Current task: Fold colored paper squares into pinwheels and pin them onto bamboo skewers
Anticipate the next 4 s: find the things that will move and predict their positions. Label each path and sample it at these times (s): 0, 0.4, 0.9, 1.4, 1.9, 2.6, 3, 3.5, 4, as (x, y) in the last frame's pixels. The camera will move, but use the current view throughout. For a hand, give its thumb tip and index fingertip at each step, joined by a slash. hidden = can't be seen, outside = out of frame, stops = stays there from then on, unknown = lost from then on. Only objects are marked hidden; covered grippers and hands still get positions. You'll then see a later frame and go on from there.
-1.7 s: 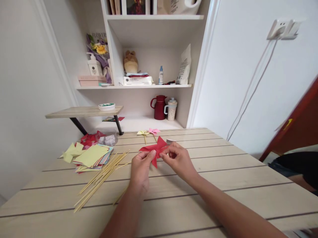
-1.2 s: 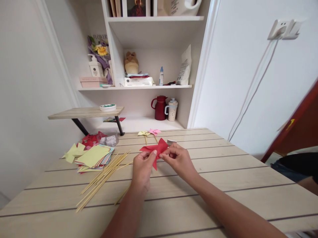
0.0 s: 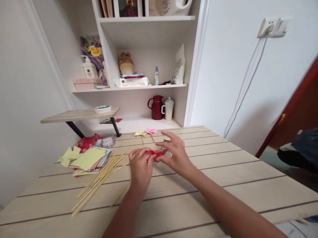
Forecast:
red paper pinwheel: (156, 155) (158, 155) (160, 149) (155, 153) (146, 152) (151, 152) (150, 151) (152, 150) (153, 152)
left hand: (154, 154)/(158, 156) (156, 155)/(159, 158) (159, 152)/(156, 147) (156, 152)/(154, 152) (143, 149)/(142, 148) (152, 151)/(151, 150) (151, 150)/(150, 149) (152, 151)/(151, 150) (154, 152)/(152, 150)
right hand: (156, 157)/(156, 146) (158, 156)/(160, 160) (161, 152)/(159, 150) (156, 155)/(159, 157) (160, 156)/(153, 146) (158, 153)/(157, 156) (158, 153)/(157, 154) (157, 153)/(160, 158) (158, 151)/(163, 157)

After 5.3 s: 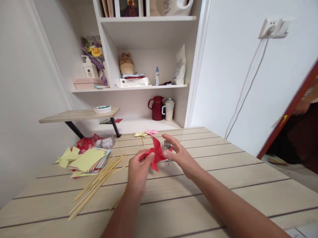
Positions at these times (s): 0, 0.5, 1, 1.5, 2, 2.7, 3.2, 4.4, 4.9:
red paper pinwheel: (155, 153) (157, 154) (161, 151) (159, 156) (159, 158) (143, 154) stops
left hand: (155, 152)/(154, 150) (156, 153)/(156, 153) (157, 157)/(149, 144) (157, 158)/(159, 155) (156, 159)/(159, 160) (146, 154)/(143, 156) stops
right hand: (162, 152)/(163, 135) (158, 158)/(163, 161) (163, 153)/(164, 157) (162, 156)/(162, 160) (161, 159)/(161, 160) (175, 139)/(173, 143) (172, 158)/(170, 158) (176, 170)/(175, 172) (175, 168)/(174, 168)

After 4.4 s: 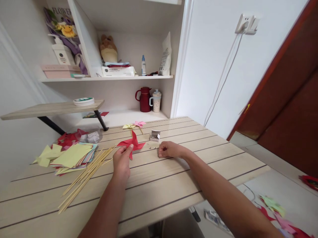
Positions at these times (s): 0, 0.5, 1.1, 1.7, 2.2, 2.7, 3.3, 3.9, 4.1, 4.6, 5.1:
red paper pinwheel: (133, 144) (132, 144) (132, 144) (132, 145) (133, 145) (133, 144) (136, 144) (143, 143) (140, 143) (140, 144) (147, 145)
small metal thumbtack: (157, 152) (157, 152) (157, 152) (159, 154) (159, 154) (158, 153) (148, 149) (150, 146) (150, 149) (152, 162) (152, 162)
left hand: (134, 145)/(131, 146) (134, 145)/(132, 146) (134, 145)/(132, 148) (134, 146)/(131, 148) (134, 145)/(132, 148) (135, 146)/(132, 148) (137, 145)/(135, 147) (145, 145)/(144, 145) (142, 144)/(140, 146) (141, 144)/(139, 146) (148, 146)/(146, 147)
right hand: (162, 157)/(161, 158) (161, 155)/(160, 155) (162, 153)/(161, 152) (162, 157)/(161, 155) (162, 156)/(160, 155) (162, 156)/(161, 156) (148, 148)/(149, 150) (150, 145)/(151, 146) (151, 150)/(151, 151) (154, 155)/(152, 157) (152, 145)/(150, 143)

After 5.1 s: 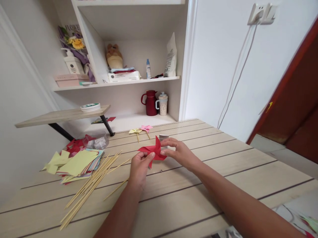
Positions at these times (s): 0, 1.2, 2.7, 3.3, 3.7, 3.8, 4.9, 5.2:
red paper pinwheel: (155, 151) (157, 152) (158, 151) (146, 148) (144, 148) (144, 148) (146, 148) (148, 148)
small metal thumbtack: (161, 171) (161, 171) (161, 171) (161, 171) (161, 171) (161, 171) (160, 159) (159, 153)
left hand: (155, 153)/(154, 154) (159, 154)/(156, 155) (158, 152)/(157, 153) (148, 150)/(145, 150) (146, 149)/(143, 151) (146, 149)/(143, 151) (147, 149)/(144, 150) (150, 149)/(148, 150)
right hand: (160, 152)/(158, 149) (160, 153)/(161, 156) (160, 151)/(158, 152) (164, 157)/(165, 158) (164, 171)/(162, 168) (163, 173)/(161, 170) (161, 161)/(162, 162) (159, 151)/(161, 154)

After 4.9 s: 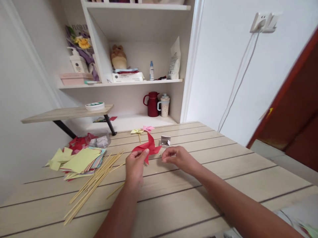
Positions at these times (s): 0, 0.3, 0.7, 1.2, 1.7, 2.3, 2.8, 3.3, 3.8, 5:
red paper pinwheel: (148, 148) (151, 148) (153, 148) (155, 148) (157, 149) (157, 149) (157, 148) (157, 148) (160, 149) (160, 151)
small metal thumbtack: (162, 159) (161, 153) (160, 154) (160, 154) (161, 154) hidden hidden hidden hidden hidden
left hand: (149, 149)/(146, 150) (153, 149)/(150, 150) (155, 150)/(153, 149) (156, 152)/(156, 151) (158, 152)/(155, 150) (159, 150)/(156, 147) (157, 150)/(154, 147) (155, 150)/(154, 148) (156, 151)/(156, 151) (157, 151)/(156, 149)
right hand: (162, 161)/(163, 163) (162, 152)/(163, 154) (159, 154)/(160, 155) (160, 153)/(162, 157) (161, 153)/(162, 156) (162, 152)/(163, 155) (160, 151)/(163, 141) (159, 151)/(156, 146) (160, 150)/(159, 150) (162, 149)/(159, 151)

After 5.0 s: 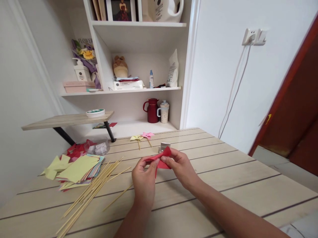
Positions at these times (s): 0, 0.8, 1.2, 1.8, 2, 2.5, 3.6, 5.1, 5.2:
red paper pinwheel: (160, 159) (165, 165) (165, 166) (166, 168) (165, 168) (169, 157) (167, 151) (167, 170) (168, 170)
bamboo skewer: (119, 197) (119, 197) (119, 197) (119, 197) (119, 197) hidden (126, 182) (147, 170) (149, 171)
left hand: (158, 159)/(156, 156) (158, 164)/(162, 163) (157, 165)/(163, 163) (154, 166)/(163, 165) (155, 166)/(163, 165) (133, 156)/(134, 146) (134, 176)/(136, 180) (151, 166)/(155, 162) (153, 168)/(157, 163)
right hand: (162, 157)/(159, 158) (167, 160)/(165, 157) (168, 161)/(166, 161) (167, 163)/(165, 165) (167, 162)/(164, 164) (174, 153)/(171, 154) (167, 152)/(167, 153) (171, 163)/(168, 164) (173, 162)/(170, 164)

